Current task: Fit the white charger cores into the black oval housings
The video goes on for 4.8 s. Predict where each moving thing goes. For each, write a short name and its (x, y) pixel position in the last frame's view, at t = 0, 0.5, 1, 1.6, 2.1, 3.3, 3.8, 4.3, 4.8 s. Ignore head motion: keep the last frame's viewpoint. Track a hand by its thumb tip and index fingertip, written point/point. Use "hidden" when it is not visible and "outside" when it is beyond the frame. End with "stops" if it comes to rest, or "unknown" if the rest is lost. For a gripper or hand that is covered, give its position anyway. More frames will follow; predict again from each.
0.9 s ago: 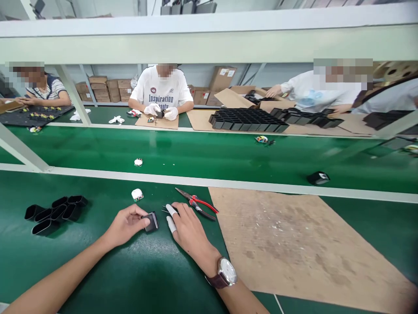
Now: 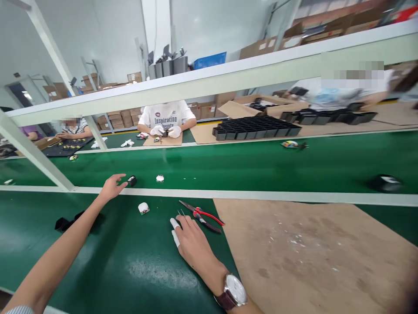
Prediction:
black oval housing: hidden hidden hidden (143, 228) (143, 227) (147, 235) (149, 237) (150, 240) (150, 233)
white charger core: (144, 208) (144, 208) (151, 223) (162, 232) (161, 232) (151, 233) (152, 236) (150, 237) (151, 231)
left hand: (127, 182)/(126, 177) (100, 213)/(99, 208) (116, 213)/(119, 210) (144, 215)/(147, 218) (147, 238)/(151, 213) (157, 242)/(152, 226) (159, 246)/(155, 229) (159, 247)/(155, 234) (153, 244)/(155, 225)
right hand: (183, 232)/(173, 222) (161, 228)/(155, 222) (153, 225)/(149, 222) (166, 240)/(158, 222) (169, 236)/(160, 224) (161, 241)/(152, 226) (160, 242)/(155, 237) (152, 245)/(152, 243) (189, 228)/(182, 223)

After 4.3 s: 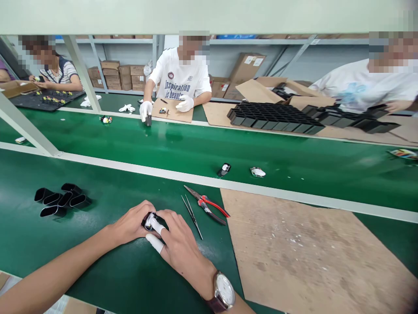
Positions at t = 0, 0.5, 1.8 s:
metal tweezers: (192, 216) (184, 206) hidden
left hand: (159, 231)/(155, 217) (154, 228)/(157, 208) (154, 230)/(160, 202)
right hand: (153, 231)/(154, 228) (193, 214)/(185, 208) (175, 230)/(168, 238)

